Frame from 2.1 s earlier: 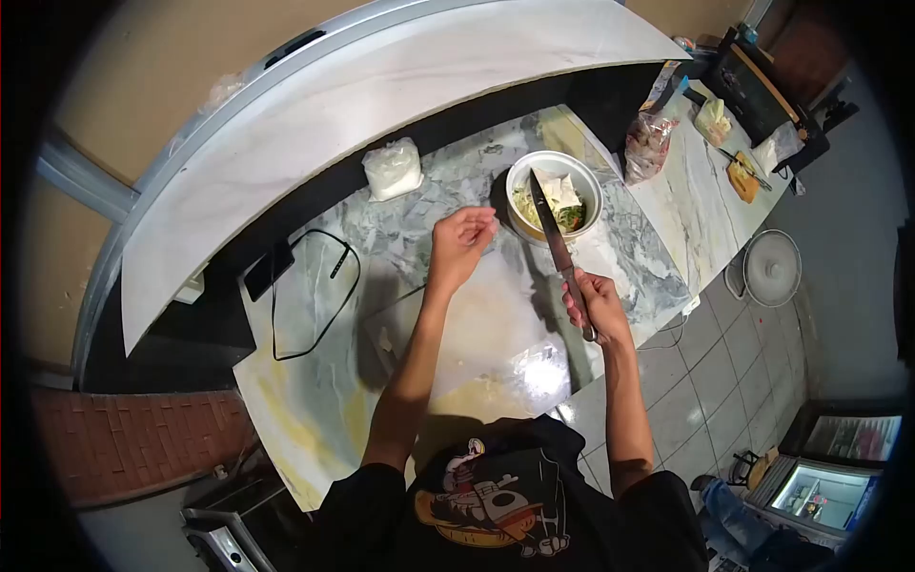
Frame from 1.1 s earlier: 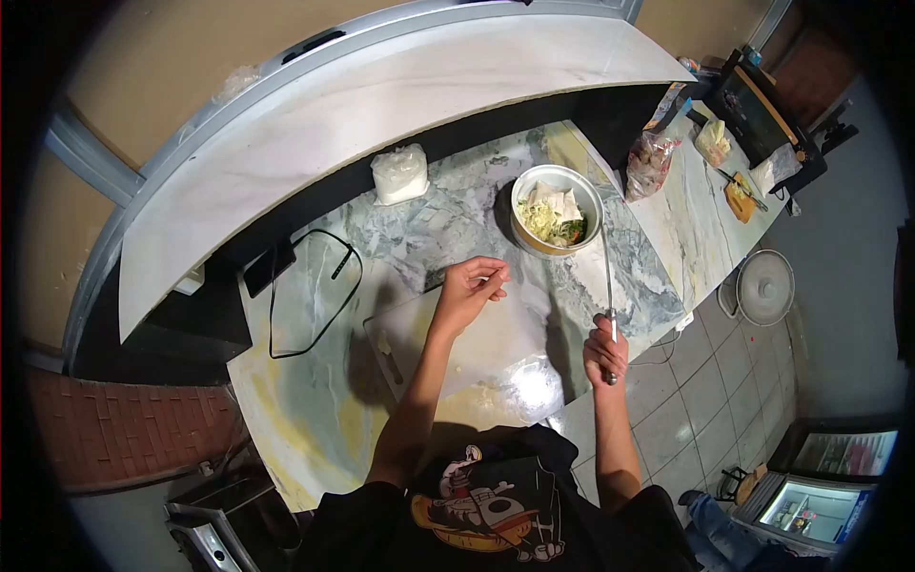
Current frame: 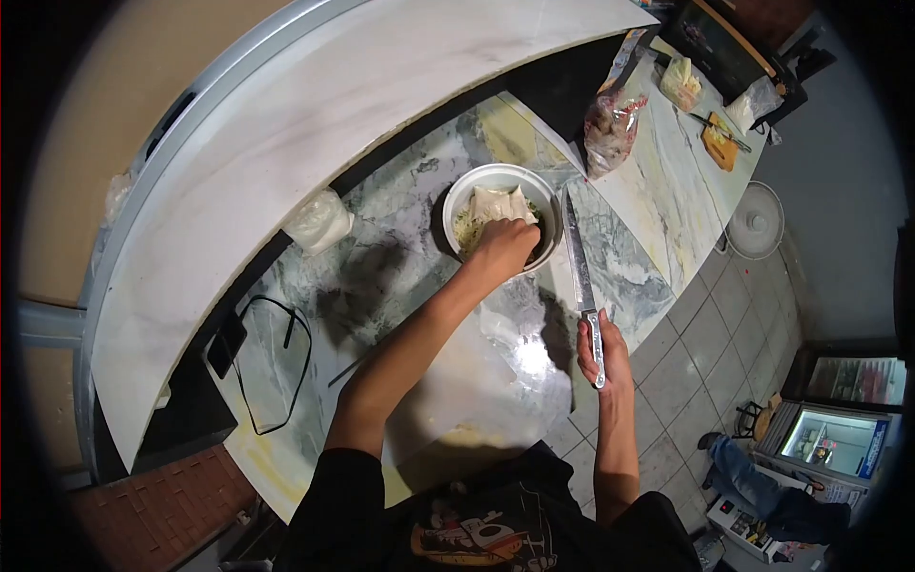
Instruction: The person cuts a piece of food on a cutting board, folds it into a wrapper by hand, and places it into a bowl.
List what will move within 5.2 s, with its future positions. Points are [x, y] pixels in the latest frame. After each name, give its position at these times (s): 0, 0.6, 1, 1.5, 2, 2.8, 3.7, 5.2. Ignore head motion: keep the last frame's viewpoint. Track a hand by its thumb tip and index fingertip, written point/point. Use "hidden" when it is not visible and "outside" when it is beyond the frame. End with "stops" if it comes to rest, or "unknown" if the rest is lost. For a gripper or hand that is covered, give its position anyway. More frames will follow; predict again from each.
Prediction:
large kitchen knife: [585, 286] [584, 290] [544, 290] [458, 346] [441, 363] [441, 363] [429, 368] [423, 372]
pale cabbage leaf piece: hidden [517, 207] [465, 217] [395, 347] [407, 380] stops
left hand: [517, 246]/[526, 244] [519, 214]/[524, 193] [454, 203]/[473, 188] [381, 345]/[394, 327] [412, 382]/[410, 369] [420, 382]/[418, 369] [418, 388]/[420, 376] [419, 387]/[423, 376]
right hand: [606, 308]/[583, 330] [604, 320]/[581, 342] [549, 329]/[549, 344] [487, 380]/[503, 378] [477, 391]/[485, 379] [470, 389]/[479, 373] [453, 406]/[465, 400] [444, 406]/[460, 405]

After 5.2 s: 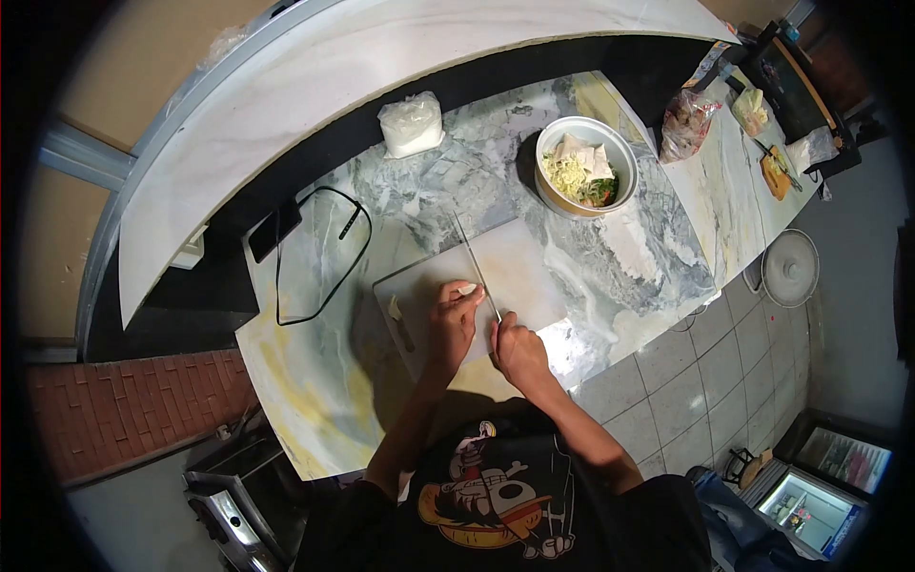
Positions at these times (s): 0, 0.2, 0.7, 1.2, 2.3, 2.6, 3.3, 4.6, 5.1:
large kitchen knife: [483, 282] [485, 286] [489, 294] [503, 279] [495, 281] stops
pale cabbage leaf piece: [470, 289] [470, 289] [474, 294] [475, 298] [484, 322] [501, 318] [502, 327] [466, 305] [472, 312]
left hand: [472, 300]/[480, 288] [473, 301]/[482, 289] [479, 299]/[478, 287] [479, 305]/[476, 289] [480, 331]/[479, 305] [496, 324]/[491, 300] [496, 326]/[499, 312] [476, 309]/[467, 301] [479, 324]/[468, 302]
right hand: [492, 324]/[507, 329] [492, 327]/[507, 333] [505, 333]/[521, 339] [517, 308]/[530, 298] [488, 339]/[492, 317] [500, 331]/[509, 313] [501, 330]/[499, 309] [594, 182]/[594, 166] [501, 284]/[500, 272]

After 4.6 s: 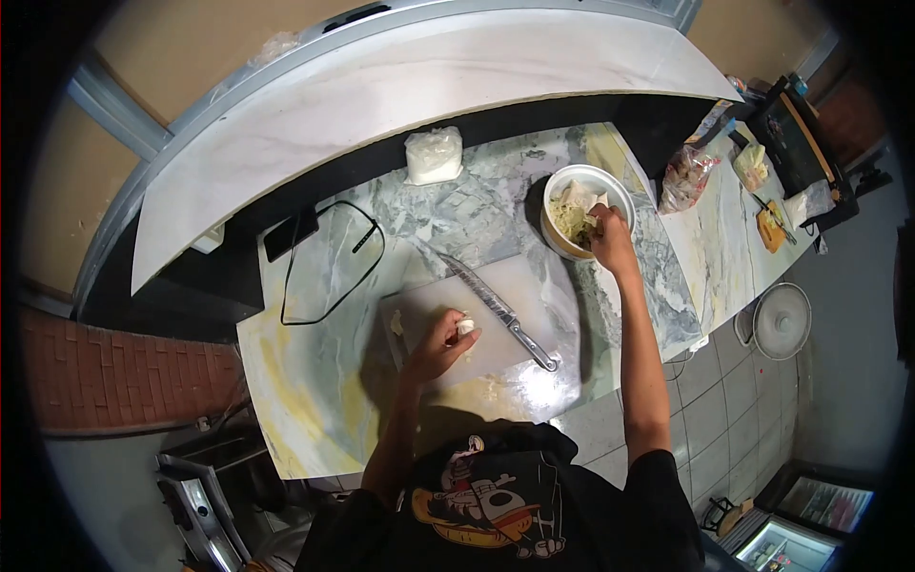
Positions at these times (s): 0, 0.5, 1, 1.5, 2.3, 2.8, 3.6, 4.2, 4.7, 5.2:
large kitchen knife: [502, 310] [502, 310] [502, 310] [502, 310] [502, 310] [502, 310] [496, 309] [484, 325] [472, 328] [472, 331]
pale cabbage leaf piece: [465, 327] [470, 334] [486, 341] [478, 347] [467, 339] [468, 327] [469, 325] stops
left hand: [474, 332]/[466, 324] [476, 345]/[468, 324] [483, 340]/[488, 325] [475, 335]/[482, 322] [464, 331]/[468, 316] [458, 327]/[464, 314] [469, 337]/[469, 317] [469, 326]/[467, 311] [464, 327]/[461, 313] [461, 330]/[460, 316]
right hand: [594, 227]/[596, 212] [501, 309]/[501, 298] [487, 342]/[494, 338] [482, 339]/[483, 335] [470, 332]/[473, 330] [469, 333]/[481, 324] [517, 347]/[527, 328] [503, 364]/[512, 358] [496, 374]/[503, 353] [496, 375]/[503, 362]

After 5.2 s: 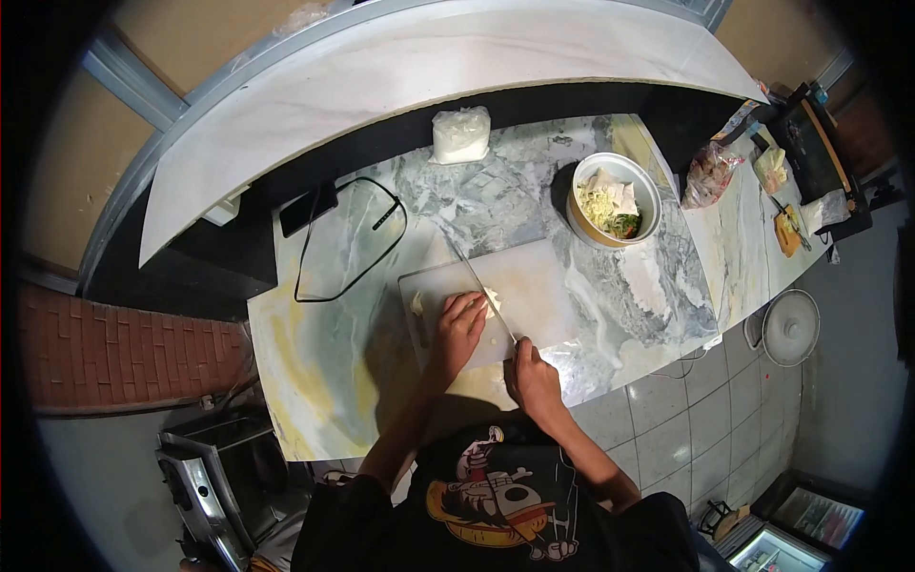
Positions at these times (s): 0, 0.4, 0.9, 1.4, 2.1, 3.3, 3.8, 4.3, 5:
large kitchen knife: [497, 313] [494, 314] [493, 311] [508, 323] [551, 293] [528, 292] [524, 307] [526, 293] [525, 291]
pale cabbage leaf piece: [490, 302] [489, 299] [491, 299] [505, 312] [528, 290] [528, 290] [481, 306] [482, 306] [497, 330]
left hand: [484, 313]/[483, 298] [484, 312]/[483, 299] [483, 311]/[483, 298] [483, 312]/[485, 299] [495, 311]/[496, 295] [416, 297]/[402, 298] [482, 319]/[482, 308] [488, 317]/[482, 299] [490, 319]/[490, 317]
right hand: [516, 360]/[524, 347] [518, 357]/[522, 356] [514, 345]/[518, 347] [533, 362]/[540, 364] [555, 329]/[564, 336] [536, 329]/[545, 334] [533, 343]/[543, 343] [535, 336]/[550, 326] [500, 325]/[503, 317]

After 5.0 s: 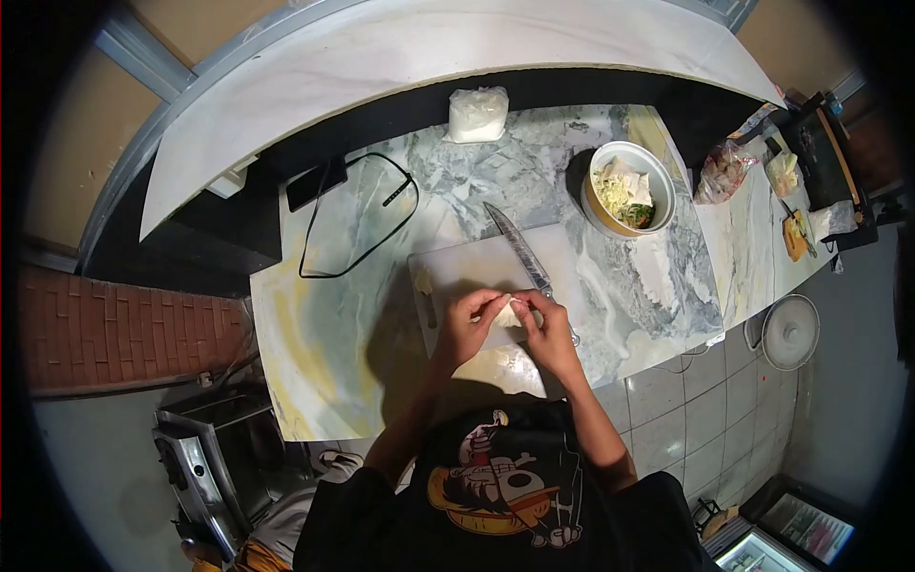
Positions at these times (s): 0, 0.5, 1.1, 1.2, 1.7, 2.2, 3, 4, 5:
pale cabbage leaf piece: [508, 313] [516, 324] [532, 328] [531, 329] [527, 330] [528, 329] [530, 334] [528, 335] [528, 325]
left hand: [502, 301]/[502, 299] [511, 315]/[516, 306] [524, 325]/[532, 315] [524, 327]/[531, 315] [519, 323]/[524, 309] [523, 322]/[527, 305] [519, 334]/[527, 324] [521, 327]/[525, 318] [521, 327]/[524, 316]
right hand: [512, 307]/[515, 300] [525, 316]/[527, 313] [535, 319]/[540, 314] [534, 318]/[539, 315] [535, 324]/[538, 317] [536, 328]/[538, 320] [538, 331]/[543, 326] [536, 328]/[537, 323] [537, 328]/[536, 318]

